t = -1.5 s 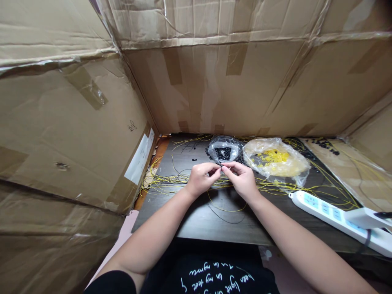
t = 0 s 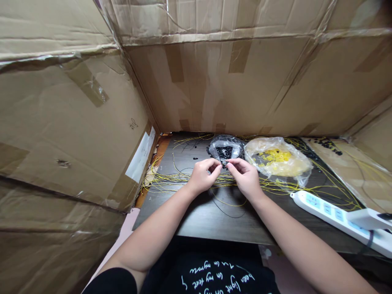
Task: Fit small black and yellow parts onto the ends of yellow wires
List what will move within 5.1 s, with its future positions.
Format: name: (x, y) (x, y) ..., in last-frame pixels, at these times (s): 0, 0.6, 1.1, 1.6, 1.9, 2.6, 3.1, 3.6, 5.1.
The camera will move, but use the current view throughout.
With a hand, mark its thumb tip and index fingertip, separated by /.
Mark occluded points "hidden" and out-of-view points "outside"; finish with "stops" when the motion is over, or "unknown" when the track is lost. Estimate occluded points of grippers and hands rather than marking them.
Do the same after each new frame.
thin yellow wire: (226, 214) (226, 216) (226, 214) (227, 214) (226, 213) (226, 210) (228, 213) (238, 128) (304, 140)
left hand: (222, 168)/(222, 170) (222, 169)/(222, 170) (222, 167)/(222, 168) (222, 167)/(221, 169) (223, 168)/(221, 171) (221, 163)/(218, 167) (219, 160)/(218, 169) (208, 151)/(208, 162) (210, 164)/(206, 171)
right hand: (229, 165)/(226, 162) (226, 168)/(223, 166) (228, 166)/(224, 164) (228, 166)/(225, 163) (226, 168)/(222, 166) (229, 164)/(227, 165) (225, 163)/(223, 164) (276, 99)/(275, 98) (305, 126)/(320, 135)

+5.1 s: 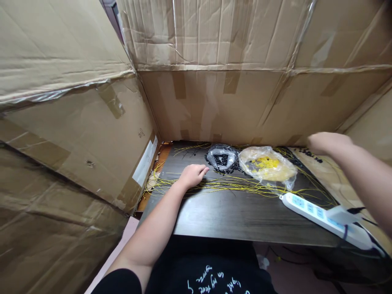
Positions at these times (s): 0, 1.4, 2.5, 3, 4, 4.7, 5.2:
thin yellow wire: hidden (215, 177) (195, 154) (190, 157) (210, 172) stops
left hand: (209, 169)/(205, 176) (218, 176)/(217, 179) (200, 155)/(200, 156) (195, 153)/(194, 155) (216, 166)/(216, 169) (218, 170)/(216, 172) (218, 169)/(217, 171)
right hand: (288, 137)/(299, 144) (219, 166)/(218, 166) (222, 174)/(224, 177) (223, 177)/(225, 179) (219, 169)/(219, 169) stops

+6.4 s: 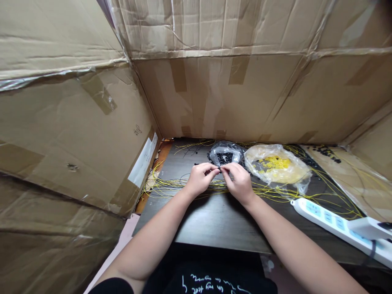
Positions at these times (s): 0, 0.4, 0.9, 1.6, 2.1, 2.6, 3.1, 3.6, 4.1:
thin yellow wire: (213, 176) (214, 176) (214, 175) (213, 176) (214, 176) (214, 176) (213, 175) (204, 168) (201, 167)
small black connector: (220, 169) (220, 170) (220, 169) (219, 170) (221, 171) (220, 169) (219, 169) (206, 158) (201, 155)
left hand: (221, 171)/(219, 174) (222, 171)/(219, 175) (220, 171)/(220, 172) (219, 171)/(219, 171) (221, 172)/(219, 174) (221, 171)/(219, 173) (218, 170)/(217, 171) (208, 159)/(206, 160) (204, 156)/(202, 157)
right hand: (223, 172)/(220, 170) (224, 173)/(221, 170) (221, 169)/(221, 171) (221, 170)/(221, 172) (224, 170)/(222, 172) (223, 171)/(222, 172) (222, 170)/(222, 172) (224, 162)/(221, 161) (223, 160)/(221, 160)

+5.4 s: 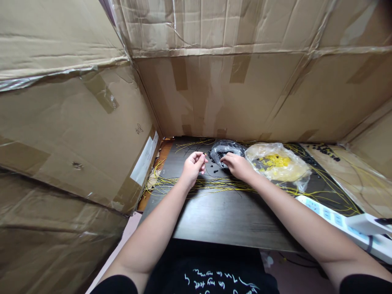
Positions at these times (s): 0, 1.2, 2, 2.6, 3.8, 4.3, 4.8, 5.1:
thin yellow wire: (204, 166) (206, 166) (213, 171) (219, 175) stops
small black connector: (205, 155) (207, 156) (219, 163) (226, 169) stops
small yellow plastic insert: hidden hidden (235, 160) (230, 169) stops
left hand: (207, 155)/(204, 156) (210, 157)/(207, 158) (220, 166)/(218, 165) (226, 172)/(225, 172) stops
right hand: (224, 162)/(220, 162) (253, 163)/(252, 163) (237, 162)/(235, 160) (233, 170)/(230, 167) (235, 173)/(234, 168) stops

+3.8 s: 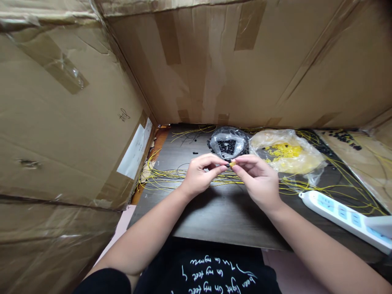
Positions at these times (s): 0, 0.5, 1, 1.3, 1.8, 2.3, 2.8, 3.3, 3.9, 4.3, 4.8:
right hand: (235, 168)/(235, 162) (235, 168)/(236, 161) (235, 167)/(236, 160) (236, 169)/(236, 163) (235, 170)/(236, 164) (234, 171)/(235, 165) (234, 171)/(234, 165) (235, 171)/(235, 166) (232, 167)/(232, 163) (230, 166)/(230, 170) (228, 162)/(230, 169)

